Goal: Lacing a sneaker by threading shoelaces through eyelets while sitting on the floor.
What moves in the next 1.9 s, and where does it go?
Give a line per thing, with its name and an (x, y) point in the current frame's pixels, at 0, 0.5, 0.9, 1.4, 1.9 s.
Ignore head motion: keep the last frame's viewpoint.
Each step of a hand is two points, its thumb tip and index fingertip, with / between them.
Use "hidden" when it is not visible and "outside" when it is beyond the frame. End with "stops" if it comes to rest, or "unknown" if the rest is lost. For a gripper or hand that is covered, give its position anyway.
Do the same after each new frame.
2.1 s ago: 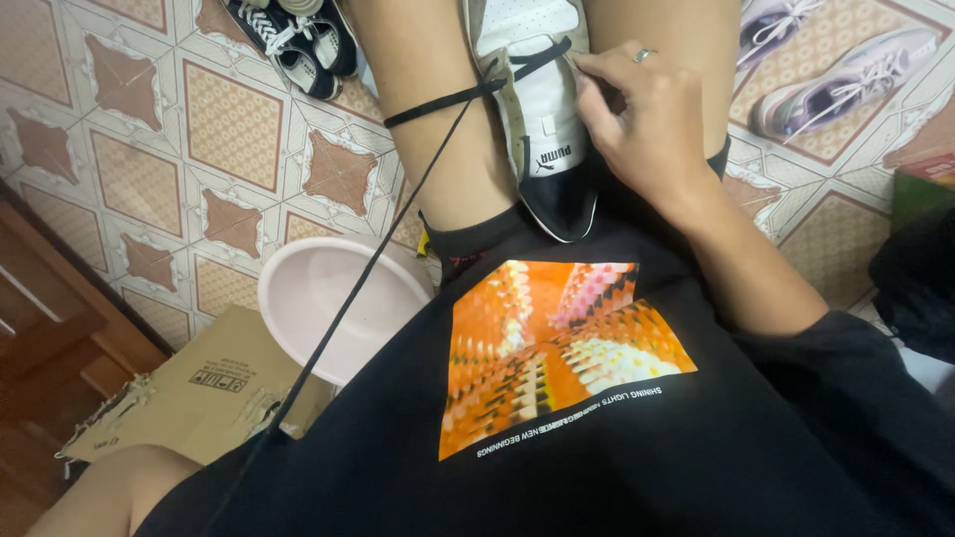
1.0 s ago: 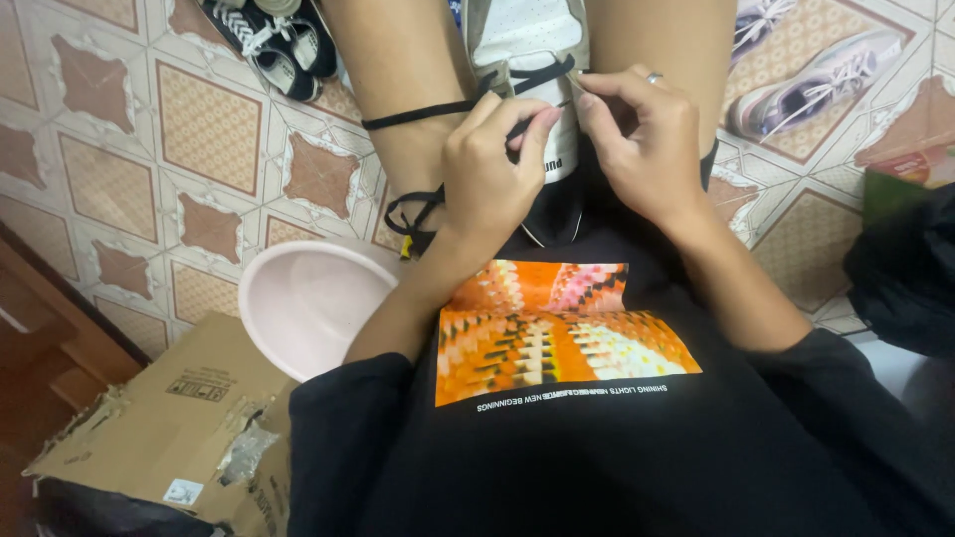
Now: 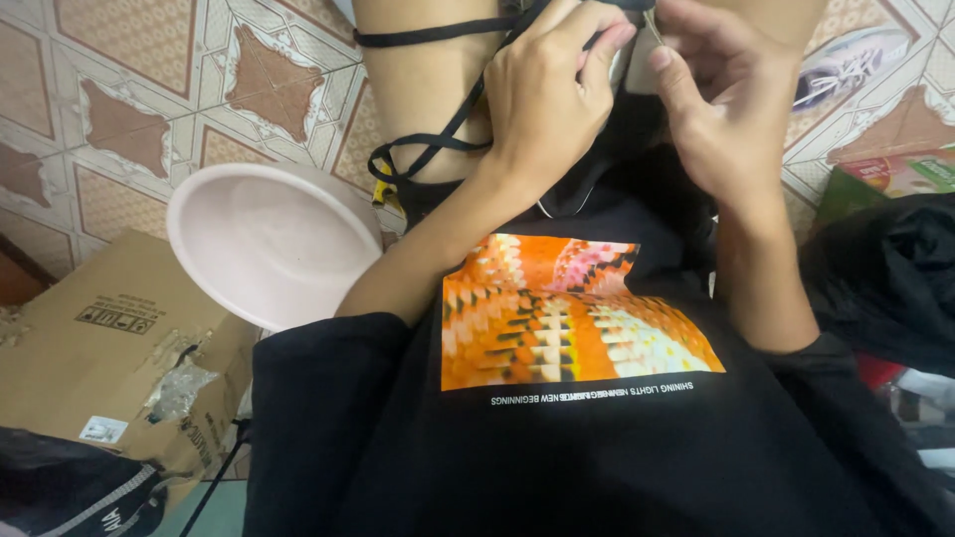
white and olive Puma sneaker: (627, 67) (634, 75) (637, 78) (639, 86) (611, 66)
black shoelace: (475, 92) (475, 85) (478, 83) (481, 111) (484, 15)
left hand: (617, 35)/(620, 29) (623, 36)/(621, 21) (631, 46)/(639, 22) (634, 45)/(637, 19) (604, 39)/(588, 46)
right hand: (658, 60)/(667, 13) (659, 61)/(655, 32) (666, 65)/(662, 36) (670, 40)/(671, 33) outside

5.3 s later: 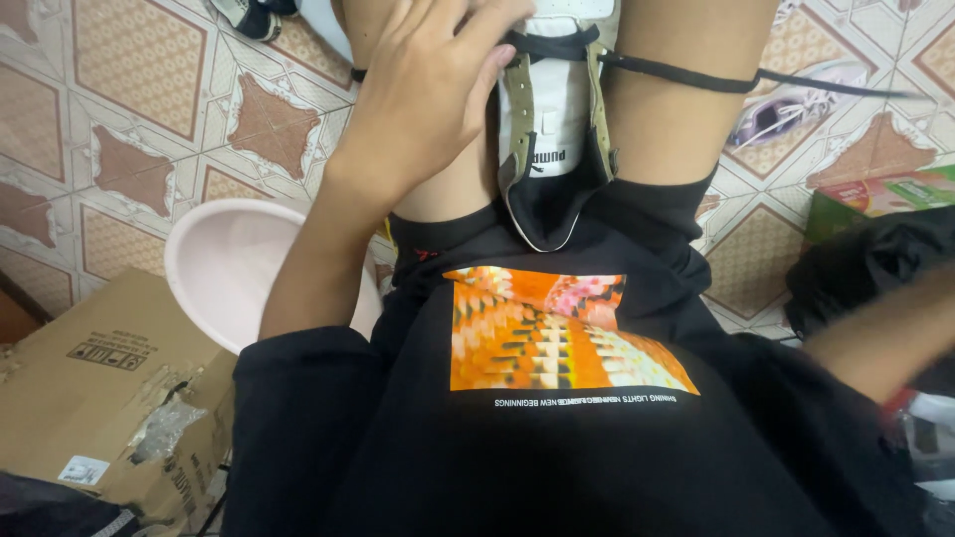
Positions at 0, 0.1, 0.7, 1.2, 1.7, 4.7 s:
white and olive Puma sneaker: (555, 97) (557, 97) (557, 95) (563, 90) (564, 93) (543, 65)
black shoelace: hidden (576, 49) (559, 49) (564, 64) (568, 56) hidden
left hand: (505, 52)/(525, 7) (510, 53)/(529, 21) (515, 58)/(519, 50) (510, 69)/(512, 61) (529, 59)/(529, 48) (504, 109)/(498, 52)

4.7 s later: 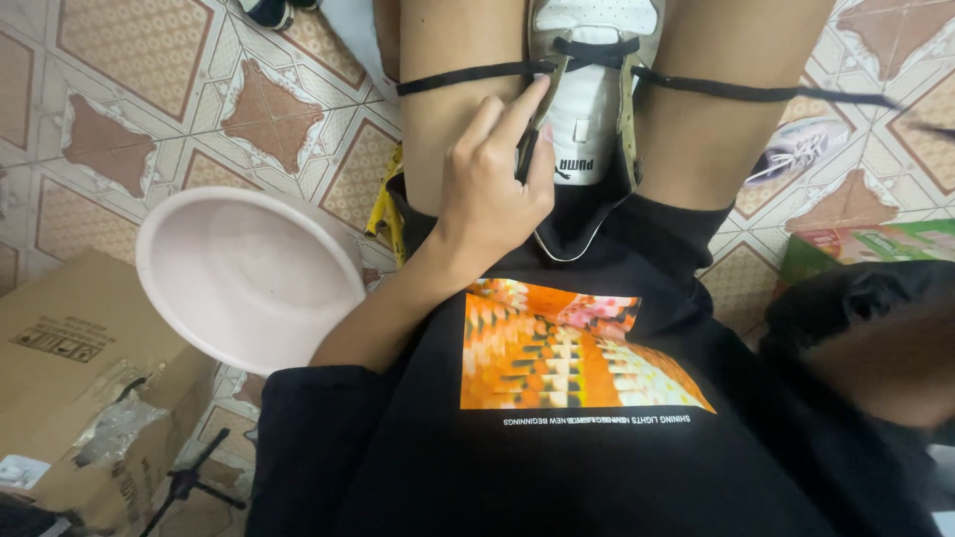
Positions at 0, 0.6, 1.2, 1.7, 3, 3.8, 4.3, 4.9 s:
left hand: (541, 139)/(545, 84) (535, 130)/(548, 76) (539, 135)/(551, 79) (538, 129)/(550, 80) (545, 131)/(557, 80) (547, 130)/(562, 79) (551, 136)/(565, 78) (575, 131)/(574, 78)

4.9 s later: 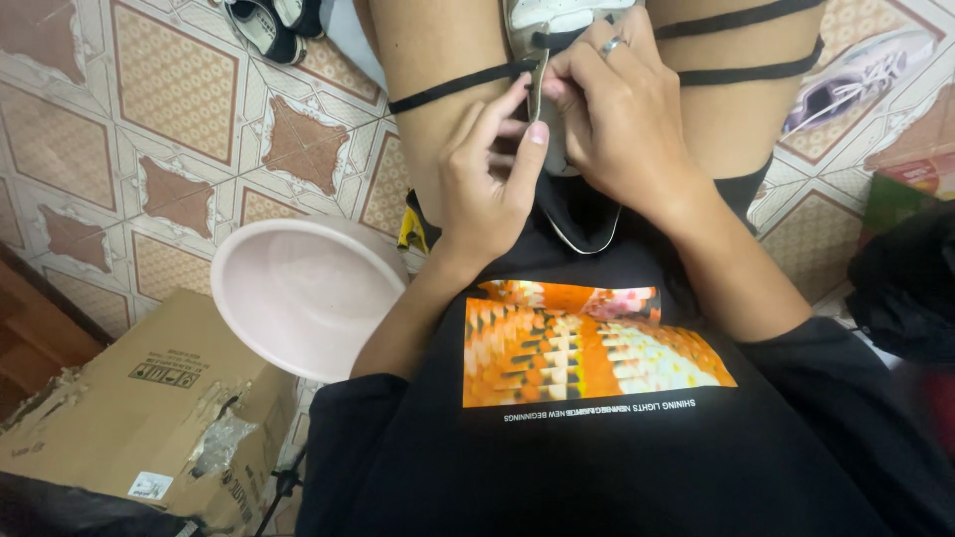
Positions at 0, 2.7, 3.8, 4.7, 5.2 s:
white and olive Puma sneaker: (554, 101) (617, 71) (618, 89) (623, 77) (626, 68)
black shoelace: (557, 42) (541, 52) (584, 51) (638, 58) (642, 45)
left hand: (540, 132)/(530, 80) outside (580, 87)/(576, 106) (285, 536)/outside unknown
right hand: (557, 79)/(554, 82) (618, 89)/(628, 30) (630, 52)/(637, 46) (658, 104)/(676, 58) (665, 95)/(679, 67)

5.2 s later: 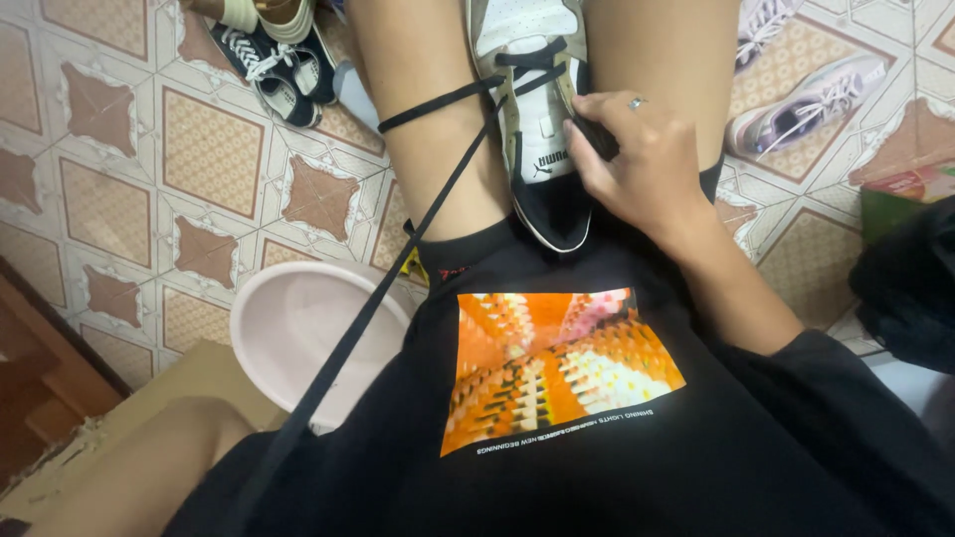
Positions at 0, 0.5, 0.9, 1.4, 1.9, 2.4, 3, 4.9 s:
white and olive Puma sneaker: (537, 107) (540, 102) (540, 103) (546, 104) (549, 127) (531, 112) (526, 89) (472, 108)
black shoelace: (504, 91) (515, 81) (523, 74) (485, 67) (447, 89) (433, 92) (437, 95) hidden

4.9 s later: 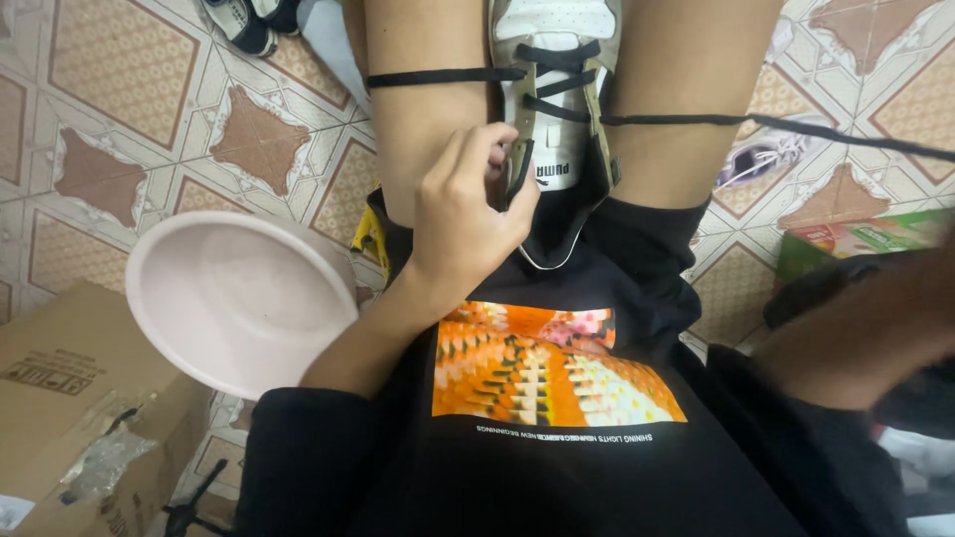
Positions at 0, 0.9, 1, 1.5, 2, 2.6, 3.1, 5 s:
white and olive Puma sneaker: (558, 112) (552, 103) (553, 102) (558, 105) (555, 103) (574, 101) (584, 100) (585, 97)
black shoelace: hidden (551, 85) (552, 86) (558, 83) (563, 76) (578, 78) (587, 81) hidden
left hand: (528, 165)/(515, 133) (517, 165)/(504, 130) (518, 164)/(506, 128) (518, 161)/(509, 127) (524, 175)/(519, 129) (532, 143)/(533, 137) (542, 149)/(543, 136) unknown

